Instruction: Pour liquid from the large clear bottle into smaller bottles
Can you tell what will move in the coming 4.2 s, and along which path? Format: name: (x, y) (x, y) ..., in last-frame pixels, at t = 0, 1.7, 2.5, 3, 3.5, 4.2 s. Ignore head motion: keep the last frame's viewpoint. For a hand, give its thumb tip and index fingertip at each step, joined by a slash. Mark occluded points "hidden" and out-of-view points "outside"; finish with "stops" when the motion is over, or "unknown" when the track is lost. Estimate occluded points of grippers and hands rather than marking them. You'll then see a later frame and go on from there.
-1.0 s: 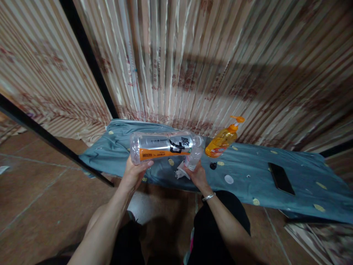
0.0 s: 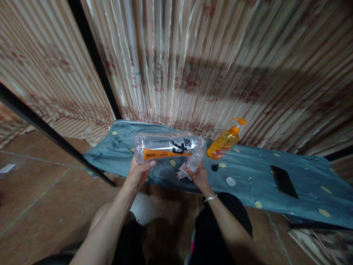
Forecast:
left hand: (157, 160)/(149, 148) (159, 161)/(153, 148) (159, 160)/(154, 148) (158, 155)/(151, 147) (156, 155)/(151, 146) (154, 152)/(154, 146)

